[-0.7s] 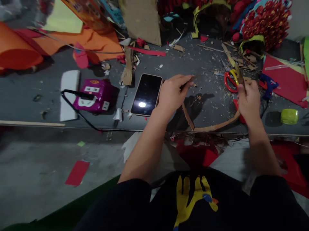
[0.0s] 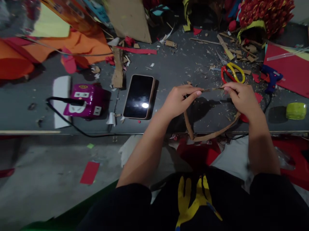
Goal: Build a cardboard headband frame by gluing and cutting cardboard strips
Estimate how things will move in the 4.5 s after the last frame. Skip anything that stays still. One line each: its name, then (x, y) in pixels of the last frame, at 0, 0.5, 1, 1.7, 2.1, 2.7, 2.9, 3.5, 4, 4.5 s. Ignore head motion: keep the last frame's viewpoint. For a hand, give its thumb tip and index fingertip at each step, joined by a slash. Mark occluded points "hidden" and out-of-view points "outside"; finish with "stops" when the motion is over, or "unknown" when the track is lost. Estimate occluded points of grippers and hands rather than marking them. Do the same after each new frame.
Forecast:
left hand: (202, 91)/(204, 92) (203, 93)/(204, 94) (203, 93)/(204, 95) (203, 94)/(204, 95) (204, 94)/(205, 96) (203, 94)/(205, 97) stops
right hand: (225, 87)/(219, 90) (223, 87)/(219, 92) (222, 88)/(219, 93) (222, 90)/(218, 95) (222, 91)/(217, 95) (221, 92)/(217, 96) stops

